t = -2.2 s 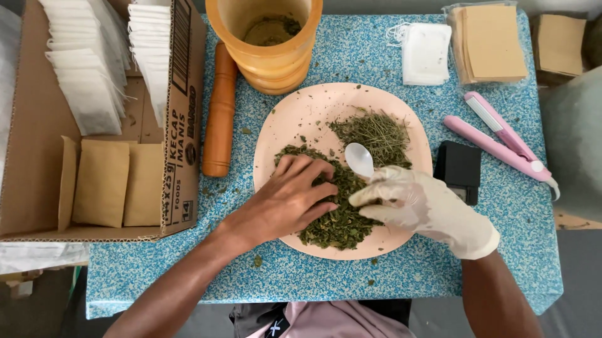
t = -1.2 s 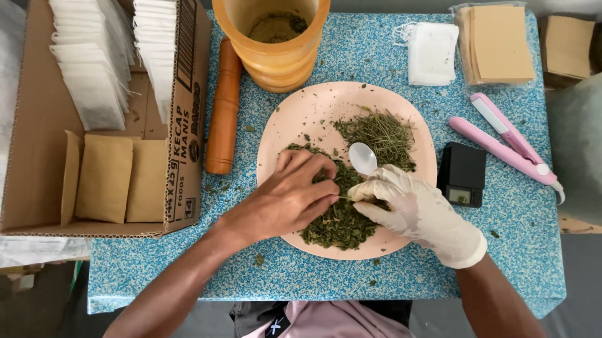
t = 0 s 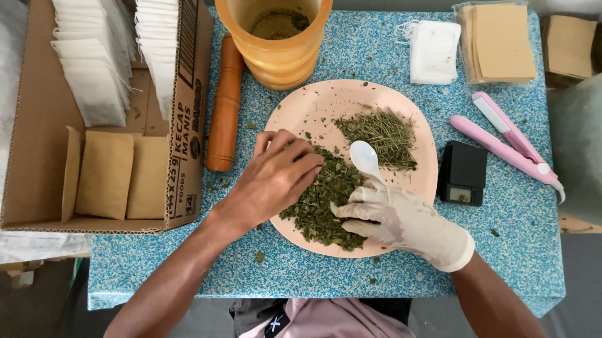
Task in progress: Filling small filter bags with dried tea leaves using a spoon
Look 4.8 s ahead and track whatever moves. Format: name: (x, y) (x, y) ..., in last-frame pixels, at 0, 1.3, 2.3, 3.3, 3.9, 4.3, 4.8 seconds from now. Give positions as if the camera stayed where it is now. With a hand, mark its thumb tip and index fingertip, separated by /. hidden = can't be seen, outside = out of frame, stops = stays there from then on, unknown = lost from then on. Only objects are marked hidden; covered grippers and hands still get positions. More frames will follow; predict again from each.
loose dried green tea leaves: (325, 199) (335, 213) (335, 207) (339, 202) stops
left hand: (315, 172)/(320, 172) (330, 195)/(336, 197) (327, 189)/(329, 185) (320, 200)/(330, 202) (329, 204)/(335, 201) (326, 206)/(334, 203) (326, 196)/(331, 193)
right hand: (349, 213)/(342, 202) (349, 199)/(346, 187) (354, 212)/(350, 200) (356, 217)/(352, 203) (353, 200)/(346, 187) (355, 202)/(346, 194) (357, 191)/(360, 188)

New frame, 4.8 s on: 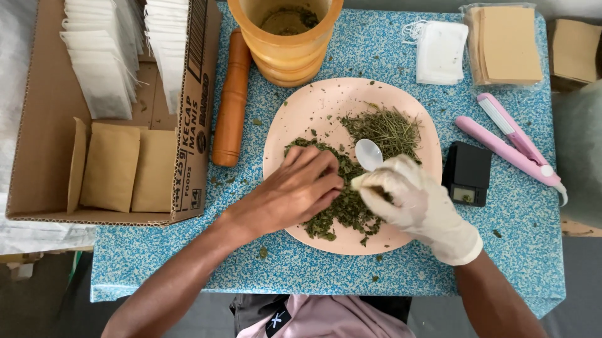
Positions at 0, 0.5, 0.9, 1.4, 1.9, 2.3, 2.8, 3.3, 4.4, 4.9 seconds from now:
left hand: (331, 194)/(336, 190) (329, 183)/(331, 181) (323, 186)/(332, 188) (330, 185)/(333, 184) (334, 197)/(336, 194) (332, 195)/(337, 193) (332, 191)/(337, 192) (321, 168)/(327, 167) (338, 194)/(345, 192) (331, 195)/(343, 196)
right hand: (362, 190)/(365, 186) (388, 155)/(383, 150) (353, 193)/(351, 183) (350, 192)/(348, 180) (405, 148)/(406, 136) (361, 183)/(356, 176) (357, 188)/(352, 179) (391, 160)/(393, 175) (358, 191)/(356, 185) (361, 191)/(363, 183)

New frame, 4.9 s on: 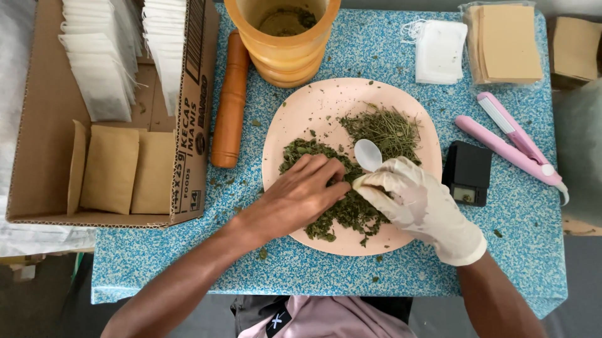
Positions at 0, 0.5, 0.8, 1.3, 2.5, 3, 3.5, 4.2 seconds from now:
loose dried green tea leaves: (344, 205) (344, 206) (348, 199) (339, 194) (321, 194) (329, 202) (332, 203) (333, 194)
left hand: (331, 196)/(342, 196) (333, 193)/(342, 190) (334, 192)/(339, 190) (310, 160)/(320, 156) (307, 152)/(313, 152) (326, 178)/(328, 174) (326, 183)/(329, 181) (308, 166)/(305, 159)
right hand: (360, 191)/(362, 183) (354, 197)/(349, 184) (379, 182)/(378, 177) (375, 170)/(371, 165) (339, 198)/(342, 184) (342, 183)/(342, 175) (344, 184)/(347, 172) (399, 130)/(394, 132)

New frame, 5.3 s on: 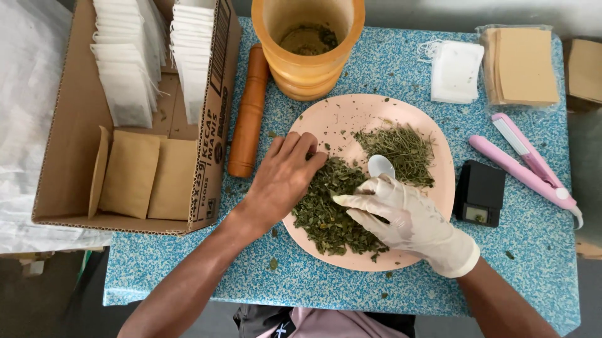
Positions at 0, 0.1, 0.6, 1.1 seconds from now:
loose dried green tea leaves: (335, 208) (334, 208) (341, 214) (347, 205)
left hand: (313, 159)/(320, 165) (312, 156)/(317, 164) (331, 178)/(338, 182) (313, 161)/(323, 162)
right hand: (349, 210)/(335, 194) (351, 204)/(340, 190) (351, 186)/(353, 169) (399, 159)/(393, 148)

